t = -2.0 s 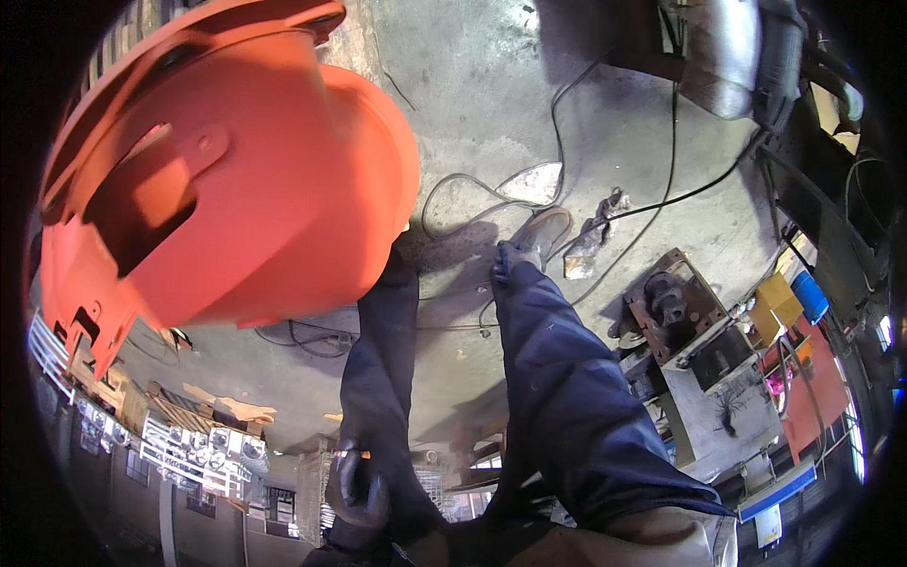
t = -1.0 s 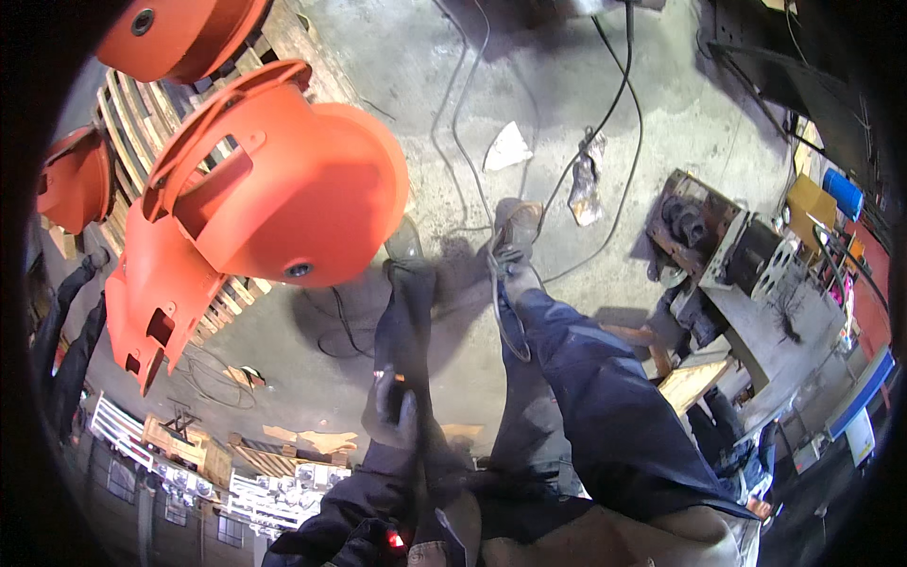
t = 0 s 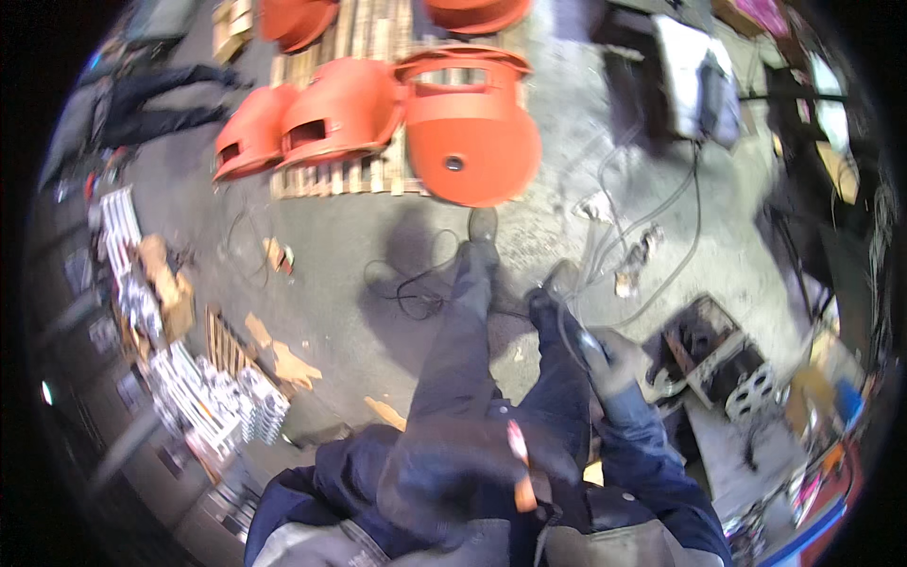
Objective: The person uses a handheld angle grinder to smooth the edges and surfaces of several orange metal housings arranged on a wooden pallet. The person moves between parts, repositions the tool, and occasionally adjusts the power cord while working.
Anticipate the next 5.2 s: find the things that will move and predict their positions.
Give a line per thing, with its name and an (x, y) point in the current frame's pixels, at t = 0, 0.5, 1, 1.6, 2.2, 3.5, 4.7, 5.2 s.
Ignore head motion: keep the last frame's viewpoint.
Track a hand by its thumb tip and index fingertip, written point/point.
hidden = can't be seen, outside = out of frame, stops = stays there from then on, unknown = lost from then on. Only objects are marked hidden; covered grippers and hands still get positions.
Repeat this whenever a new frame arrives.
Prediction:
grey power cord with plug: (564, 326) (505, 338) (392, 314) (463, 354) (432, 207) (495, 281) (486, 280) (478, 317)
extension socket with black cable: (429, 301) (429, 301) (429, 301) (429, 301) (429, 301) (441, 307) (423, 322) (428, 318)
left hand: (446, 529)/(523, 483) outside (274, 360)/(287, 349) (364, 349)/(371, 342) (444, 322)/(454, 316) (420, 310)/(429, 306) (399, 322)/(385, 322) (392, 320)/(374, 317)
right hand: (585, 344)/(585, 335) (504, 418)/(497, 398) (388, 437)/(381, 425) (431, 381)/(430, 366) (387, 244)/(394, 246) (436, 288)/(437, 286) (411, 296)/(412, 297) (392, 318)/(395, 316)

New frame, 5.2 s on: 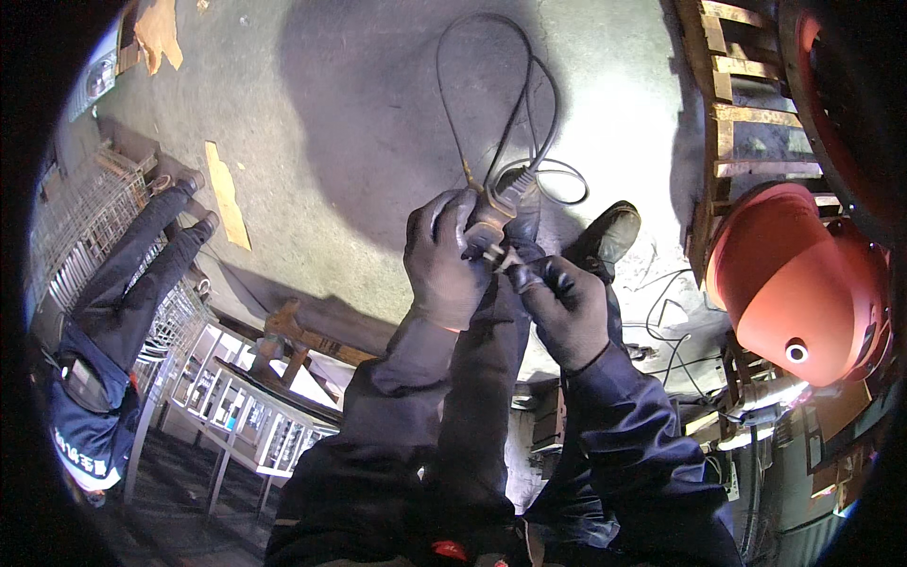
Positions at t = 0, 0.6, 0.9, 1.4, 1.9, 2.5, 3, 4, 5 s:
grey power cord with plug: (510, 265) (508, 262) (458, 262) (699, 282) stops
extension socket with black cable: (485, 227) (502, 230) (450, 231) (318, 179) stops
straight die grinder: (764, 413) (764, 413) (764, 413) (764, 413) (764, 413) (764, 413) (764, 413) (774, 520) hidden
dark grinder power cord: (689, 373) (689, 373) (689, 373) (689, 373) (689, 373) (689, 373) (689, 373) (717, 505) outside
left hand: (489, 236)/(467, 192) (503, 248)/(507, 229) (452, 249)/(464, 227) (262, 278)/(243, 225) (547, 424)/(551, 384) (642, 446)/(645, 397) (566, 488)/(550, 462) unknown
right hand: (529, 281)/(530, 277) (526, 273)/(534, 287) (510, 280)/(520, 271) (667, 442)/(664, 431) (729, 443)/(724, 439) (718, 463)/(712, 459) (770, 409)/(777, 406) (744, 532)/(764, 524) unknown

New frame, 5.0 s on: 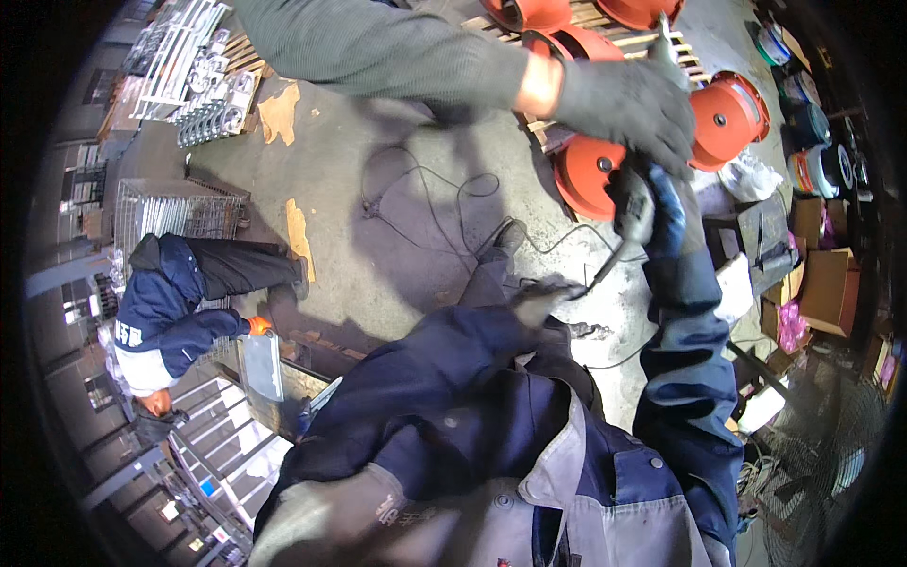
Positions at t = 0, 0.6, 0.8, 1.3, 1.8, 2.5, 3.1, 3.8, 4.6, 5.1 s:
dark grinder power cord: (602, 272) (526, 224) (513, 210) (455, 204) (376, 185) (414, 160) (446, 174) (374, 162) (379, 189) (404, 123)
left hand: (565, 323)/(577, 286) (518, 250)/(521, 247) (501, 231)/(502, 228) (448, 225)/(449, 229) (372, 193)/(379, 197) (417, 170)/(420, 173) (408, 207)/(402, 188) (332, 236)/(333, 231) (359, 196)/(357, 196) (344, 227)/(342, 226)
right hand: (649, 166)/(633, 147) (505, 254)/(502, 240) (500, 232)/(493, 227) (462, 246)/(469, 245) (537, 346)/(539, 352) (546, 362)/(548, 365) (523, 310)/(523, 311) (386, 196)/(396, 198) (397, 195)/(401, 198) (425, 132)/(428, 135)

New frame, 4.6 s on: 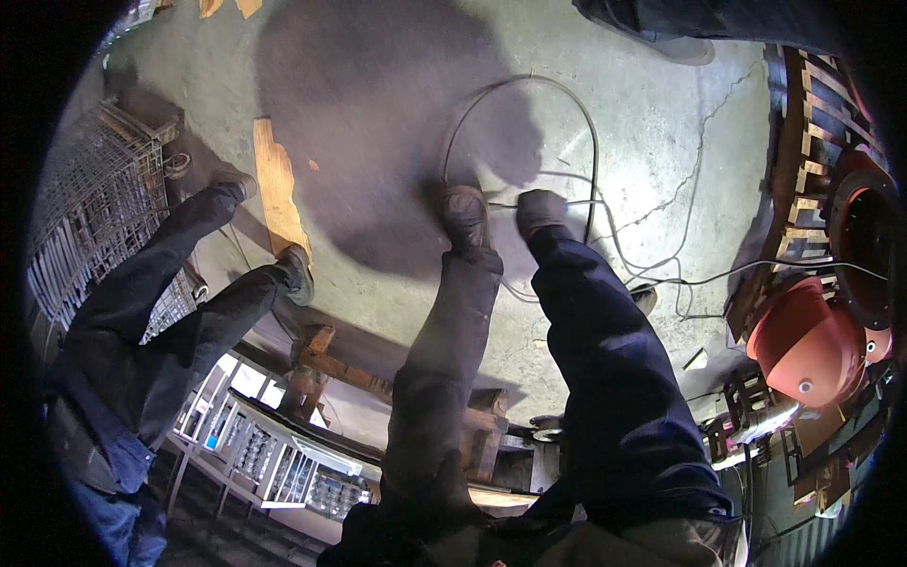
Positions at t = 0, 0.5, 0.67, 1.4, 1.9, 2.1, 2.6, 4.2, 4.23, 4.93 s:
dark grinder power cord: (510, 206) (741, 208) (828, 301) (863, 445) (863, 445) hidden hidden hidden hidden hidden
left hand: (492, 276)/(477, 257) (479, 416)/(465, 396) (488, 445)/(475, 425) (564, 504)/(559, 474) (612, 550)/(615, 523) (603, 559)/(600, 529) outside/(597, 551) unknown
right hand: (531, 202)/(535, 206) (745, 245)/(738, 241) (807, 318)/(795, 314) (674, 498)/(670, 489) (675, 481)/(667, 477) (678, 484)/(670, 479) (647, 473)/(637, 469) (588, 487)/(580, 484) (590, 483)/(583, 481) (595, 493)/(594, 492)

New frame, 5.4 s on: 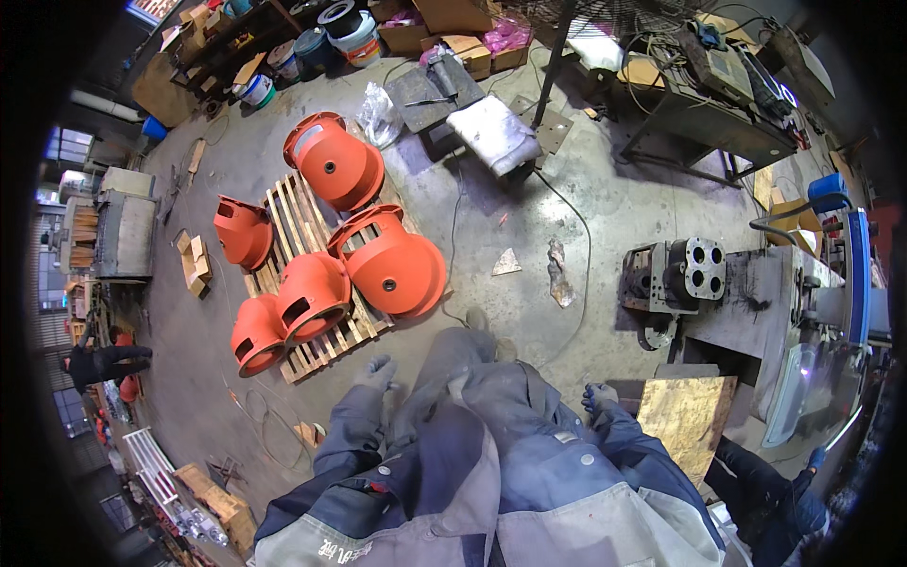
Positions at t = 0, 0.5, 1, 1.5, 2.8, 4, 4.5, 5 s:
angle grinder with red wheel: (441, 75) (441, 75) (441, 75) (441, 75) (431, 149) hidden (369, 182) (411, 179)
left hand: (393, 361)/(389, 357) (388, 304)/(389, 307) (377, 280)/(380, 289) (401, 300)/(405, 306) (383, 254)/(385, 258) (488, 392)/(493, 389) (490, 396)/(489, 395) (389, 314)/(389, 311)
right hand: (586, 382)/(585, 387) (586, 298)/(585, 299) (541, 169)/(546, 177) (491, 130)/(501, 121) (444, 145)/(439, 153) (346, 253)/(351, 256) (386, 175)/(389, 186) (424, 188)/(429, 198)

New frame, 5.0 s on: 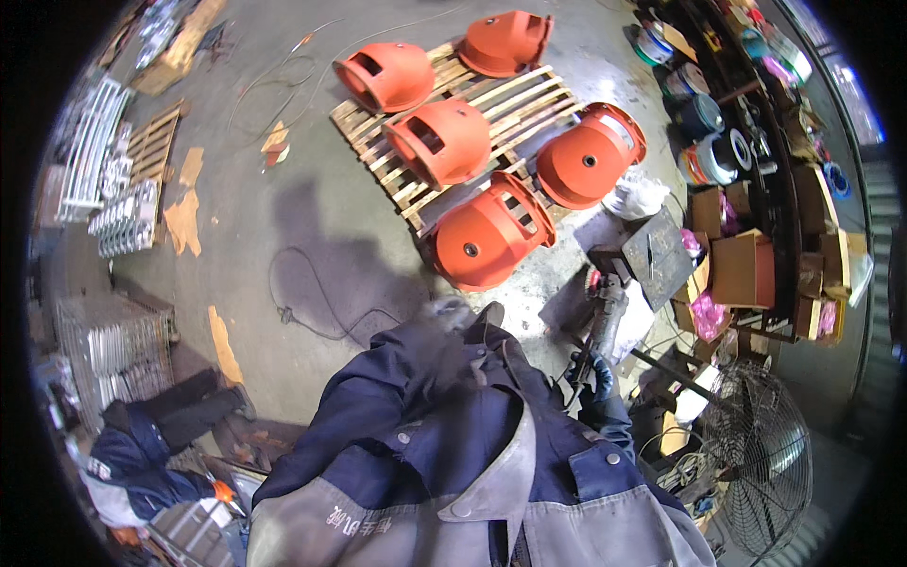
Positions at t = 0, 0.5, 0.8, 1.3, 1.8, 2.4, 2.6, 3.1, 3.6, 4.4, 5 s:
angle grinder with red wheel: (602, 323) (563, 319) (531, 332) (529, 325) (520, 285) (522, 271) stops
left hand: (464, 313)/(465, 305) (558, 311)/(556, 324) (534, 319)/(521, 335) (530, 309)/(522, 329) (519, 305)/(513, 292) (520, 289)/(511, 280) stops
right hand: (597, 352)/(585, 347) (539, 347)/(536, 336) (508, 352)/(508, 344) (502, 342)/(507, 334) (485, 307)/(499, 298) (493, 290)/(505, 284) stops

